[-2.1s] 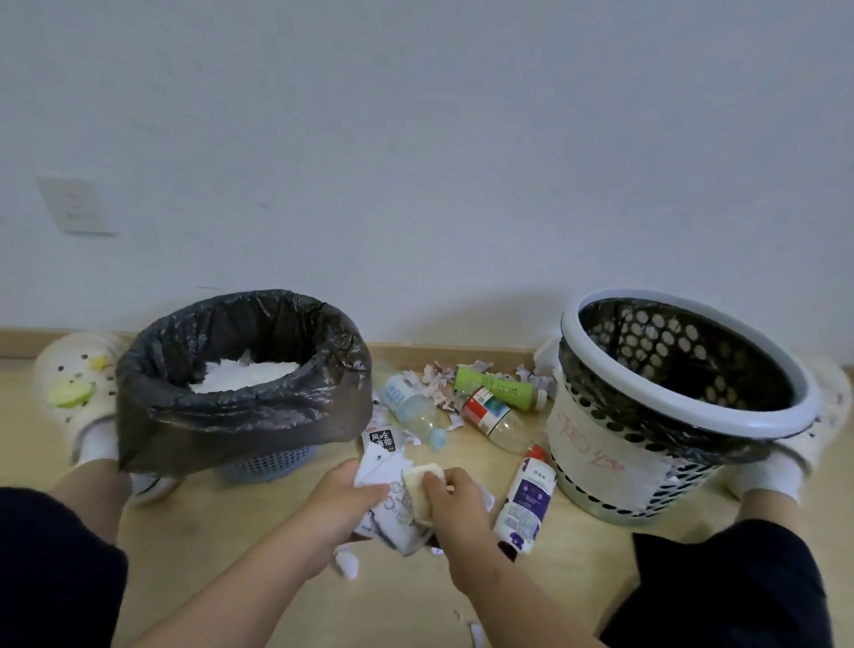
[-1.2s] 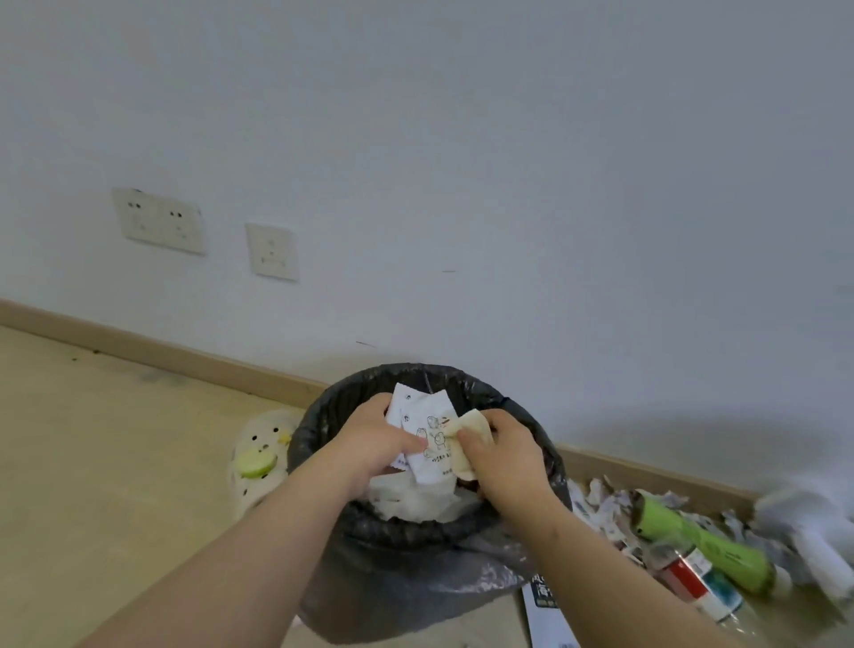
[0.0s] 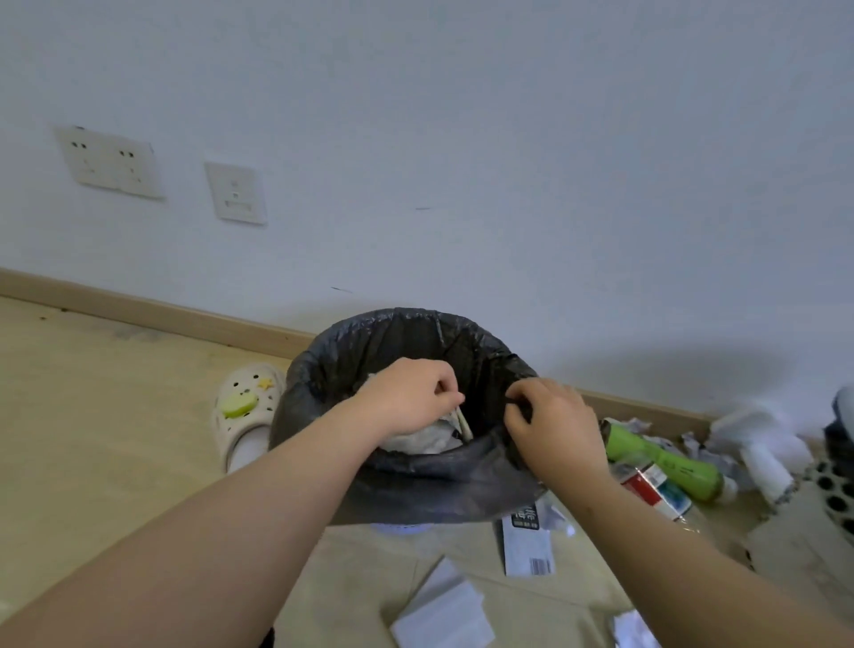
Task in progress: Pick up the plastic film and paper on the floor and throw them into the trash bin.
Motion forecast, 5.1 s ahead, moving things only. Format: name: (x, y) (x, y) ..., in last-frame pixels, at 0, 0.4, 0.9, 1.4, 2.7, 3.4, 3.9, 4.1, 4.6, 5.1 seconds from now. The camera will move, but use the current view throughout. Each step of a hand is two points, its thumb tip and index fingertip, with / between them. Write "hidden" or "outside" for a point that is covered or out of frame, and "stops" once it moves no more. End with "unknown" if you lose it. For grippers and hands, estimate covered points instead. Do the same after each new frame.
white snack packet with black label: (527, 538) (527, 538) (527, 538) (527, 526) (602, 645) stops
trash bin with black liner: (411, 414) (406, 411) (392, 402) stops
crumpled white paper: (634, 631) (634, 631) (634, 631) (634, 631) outside outside outside outside outside outside
left hand: (465, 391)/(458, 396) (452, 434)/(479, 401) (525, 517)/(556, 500) (469, 533)/(478, 517) outside outside outside outside outside outside
right hand: (512, 401)/(503, 387) (601, 525)/(591, 497) (588, 585)/(576, 567) (550, 549)/(538, 517) outside outside outside outside outside outside

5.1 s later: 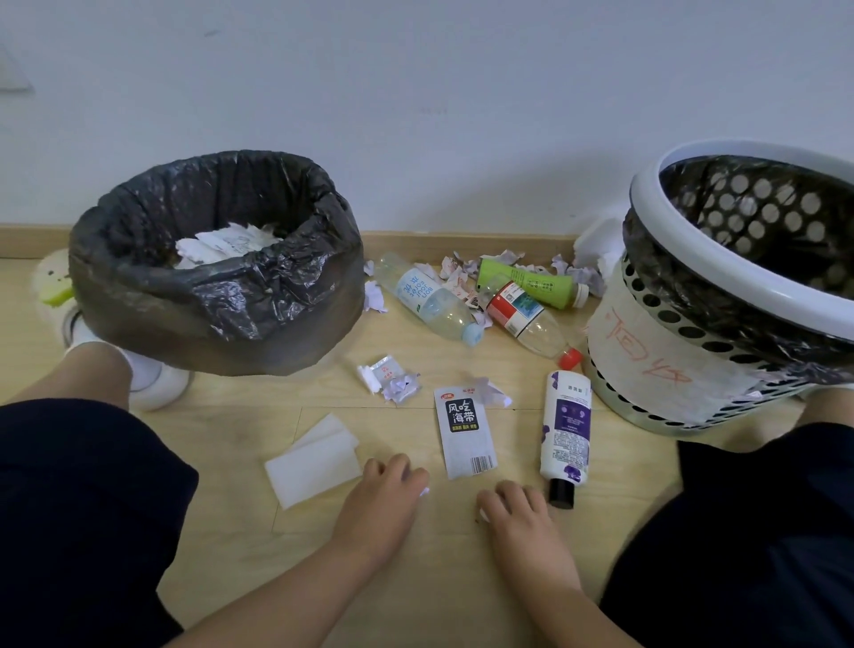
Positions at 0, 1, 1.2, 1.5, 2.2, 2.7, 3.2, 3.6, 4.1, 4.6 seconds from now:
crumpled white paper: (483, 513) hidden hidden hidden (489, 362) (402, 305) (290, 232) (265, 212) hidden hidden
small white paper wad: (423, 490) hidden hidden hidden hidden hidden hidden (197, 234) hidden hidden
small pale paper scrap: (491, 394) (491, 394) (485, 389) (491, 398) (488, 361) hidden hidden hidden hidden hidden
left hand: (399, 552)/(412, 513) (404, 382)/(395, 357) (408, 389)/(400, 366) (402, 387)/(394, 378) (366, 366)/(384, 368) (236, 240)/(250, 262) (143, 179)/(168, 173) (182, 194)/(200, 203) (182, 175)/(215, 162) (345, 356)/(362, 354)
right hand: (486, 519)/(487, 507) (478, 370)/(491, 353) (473, 388)/(480, 375) (479, 396)/(489, 401) (487, 381)/(480, 361) (377, 236)/(371, 303) (280, 172)/(264, 191) (250, 167)/(257, 182) (289, 191)/(292, 183) (436, 370)/(425, 373)

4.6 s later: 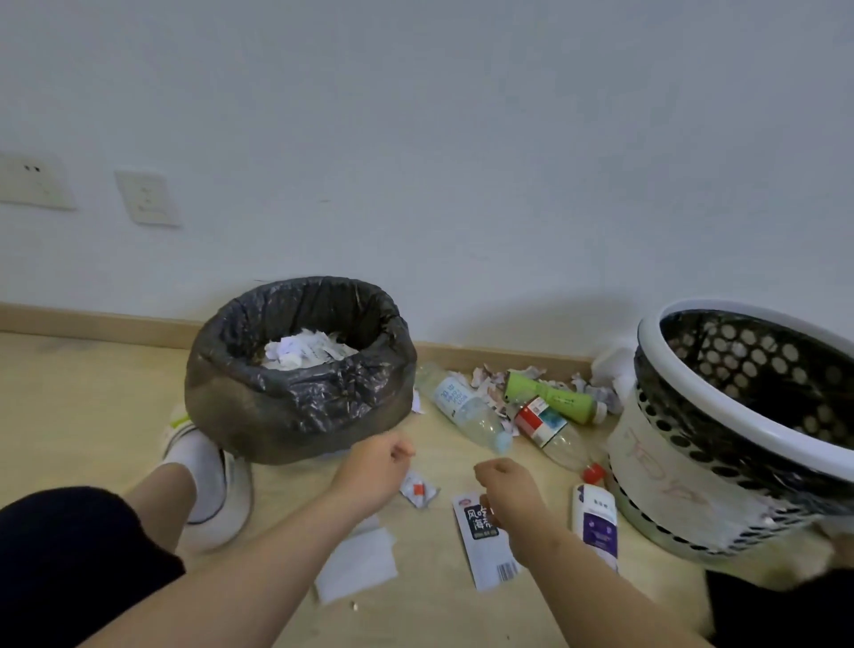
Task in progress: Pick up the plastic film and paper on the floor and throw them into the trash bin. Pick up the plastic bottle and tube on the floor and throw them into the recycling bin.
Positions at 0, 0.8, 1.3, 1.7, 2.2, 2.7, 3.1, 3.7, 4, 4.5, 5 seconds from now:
white snack packet with black label: (484, 538) (477, 515) (488, 553) (489, 560) stops
trash bin with black liner: (302, 369) (302, 369) (302, 369) (278, 359) (255, 361) stops
clear bottle with blue cap: (463, 408) (463, 408) (463, 408) (463, 408) (463, 408) (456, 399) (465, 437) (503, 454) (518, 453) (560, 362) outside
bunch of torn paper scraps: hidden hidden hidden (398, 393) (398, 393) (385, 386) (411, 442) stops
left hand: (403, 455)/(418, 454) (429, 546)/(429, 485) (449, 409)/(464, 389) (382, 373)/(386, 350) (387, 405)/(403, 389) (389, 414)/(375, 392) (386, 462)/(392, 442) (452, 462)/(483, 412) (474, 446)/(506, 398) (529, 401)/(507, 332) (599, 395)/(596, 377)
right hand: (481, 474)/(471, 476) (463, 543)/(454, 503) (476, 504)/(469, 477) (439, 479)/(438, 462) (427, 420)/(424, 398) (448, 412)/(453, 377) (467, 456)/(479, 416) (487, 479)/(512, 453) (514, 446)/(520, 428) (586, 330)/(610, 313) outside

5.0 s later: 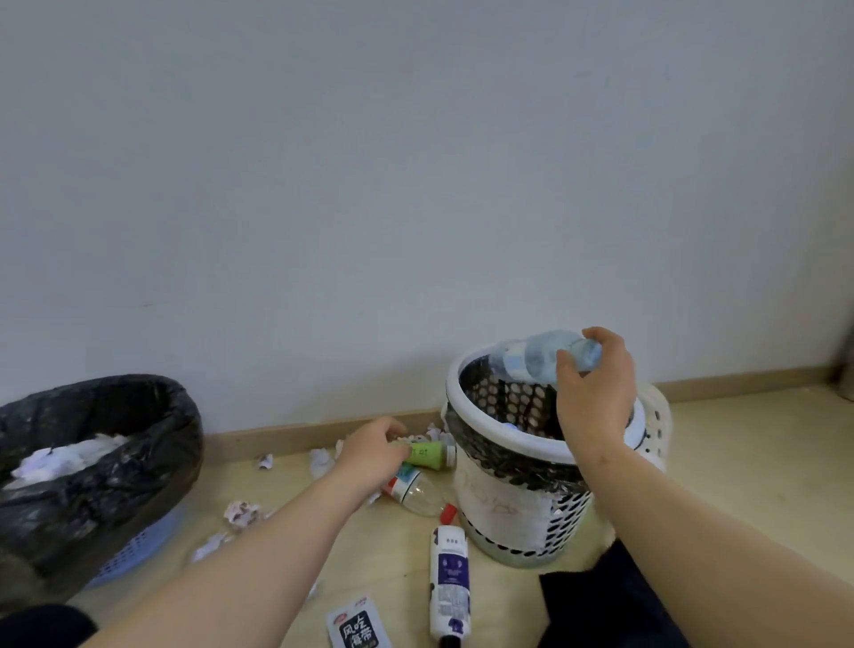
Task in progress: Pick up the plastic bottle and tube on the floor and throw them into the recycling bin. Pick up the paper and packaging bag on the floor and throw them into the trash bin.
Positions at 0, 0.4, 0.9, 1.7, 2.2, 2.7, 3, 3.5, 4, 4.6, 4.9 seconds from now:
clear bottle with blue cap: (543, 358) (532, 424) (504, 425) hidden hidden hidden hidden hidden hidden hidden hidden
white and purple tube: (450, 583) (450, 583) (449, 571) (383, 416) (495, 406) (506, 422) hidden hidden hidden hidden hidden
small sachet with red mark: (294, 583) (294, 583) (294, 583) (294, 583) (294, 583) (294, 583) (294, 583) (294, 583) (294, 583) (320, 597) (328, 599)
bunch of torn paper scraps: (229, 528) (229, 528) (229, 528) (229, 528) (229, 528) (229, 528) (229, 528) (229, 528) (229, 528) (229, 528) (255, 528)
left hand: (404, 442)/(405, 426) (445, 521)/(450, 509) (460, 633)/(471, 595) (354, 433)/(350, 431) (498, 388)/(497, 375) (512, 395)/(518, 389) (482, 392)/(494, 373) (360, 463)/(369, 444) outside/(290, 568) (261, 579)/(254, 566) (261, 517)/(266, 487)
right hand: (569, 348)/(586, 323) (554, 419)/(545, 397) (553, 417)/(540, 426) (548, 420)/(547, 428) (546, 416)/(547, 428) (552, 417)/(549, 429) (530, 404)/(521, 401) (407, 469)/(402, 477) (317, 600)/(330, 539) (303, 591)/(315, 572) (306, 588)/(319, 569)

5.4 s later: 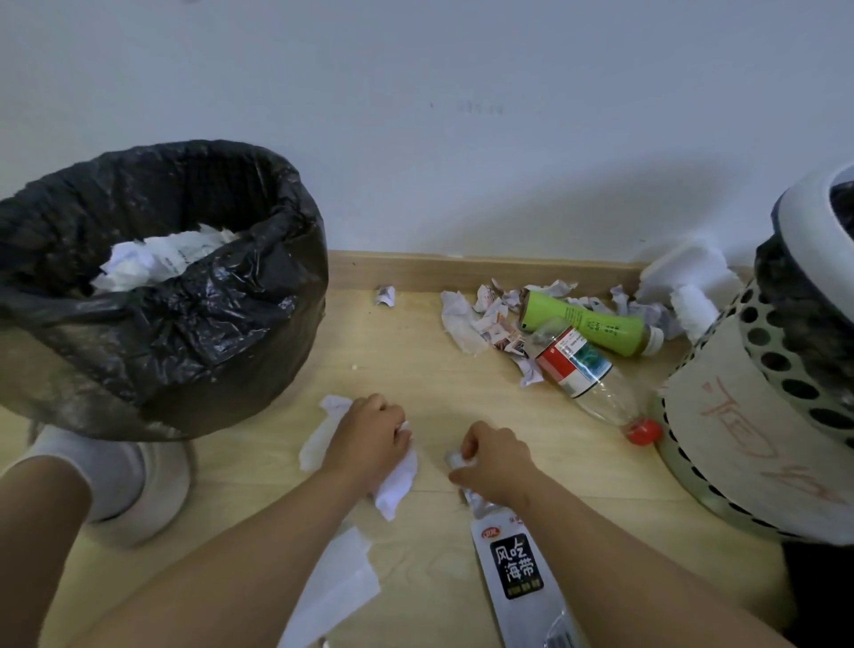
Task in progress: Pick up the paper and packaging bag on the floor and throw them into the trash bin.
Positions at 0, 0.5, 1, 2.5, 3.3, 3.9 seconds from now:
white snack packet with black label: (522, 581) (522, 581) (522, 581) outside outside outside
small sachet with red mark: (467, 481) (467, 504) (489, 531) stops
folded white tissue: (330, 585) (330, 585) (330, 585) (332, 593) outside (419, 496)
bunch of torn paper scraps: (363, 448) (357, 449) (351, 452) (323, 578) (384, 599) (425, 540)
left hand: (405, 418)/(395, 424) (346, 439)/(341, 449) (345, 450)/(341, 405) (340, 611)/(318, 563) (412, 595)/(390, 605) (400, 490)/(421, 487)
right hand: (448, 470)/(462, 456) (468, 515)/(469, 484) (409, 517)/(396, 496) (507, 642)/(521, 598) (463, 641)/(463, 601) (427, 523)/(426, 493)

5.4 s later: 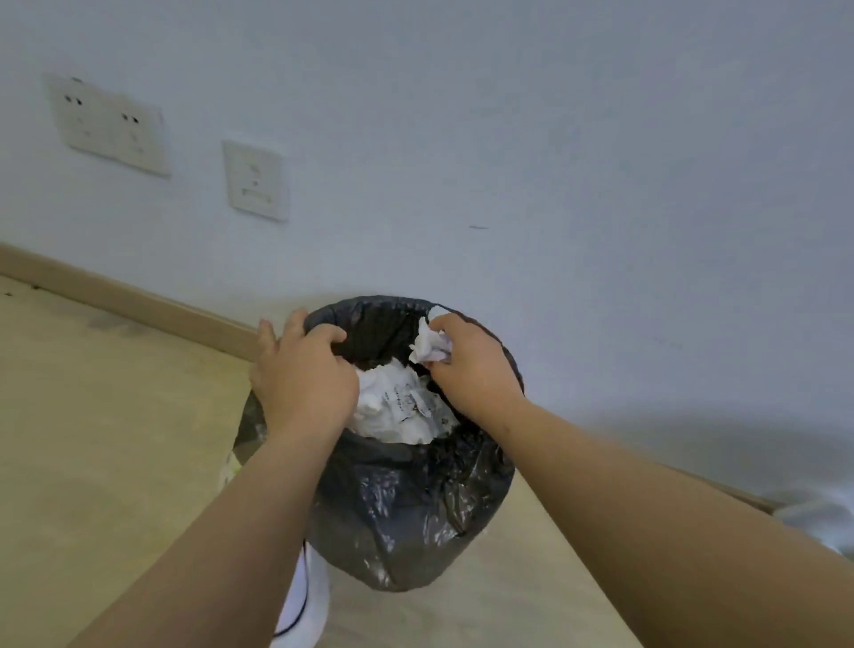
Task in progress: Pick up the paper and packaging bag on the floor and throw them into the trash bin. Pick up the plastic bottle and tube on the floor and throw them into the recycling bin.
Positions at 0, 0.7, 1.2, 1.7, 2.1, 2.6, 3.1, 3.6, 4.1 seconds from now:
trash bin with black liner: (384, 438) (434, 461) (389, 425) stops
folded white tissue: (430, 342) (452, 404) (464, 413) stops
bunch of torn paper scraps: (431, 346) (442, 439) (427, 429) stops
white foam slab: (814, 518) (814, 518) (814, 518) (814, 518) (814, 518) (814, 518) (795, 524) (803, 539) (722, 559)
left hand: (329, 357)/(343, 330) (413, 374)/(428, 346) (689, 539)/(695, 515) (815, 642)/(793, 602) outside (742, 564)/(737, 534) (707, 532)/(711, 504) (768, 548)/(760, 505) (717, 560)/(700, 551)
right hand: (439, 349)/(428, 320) (458, 441)/(456, 365) (764, 632)/(731, 588) outside outside outside/(849, 602) (835, 523)/(827, 501) outside/(835, 529) outside

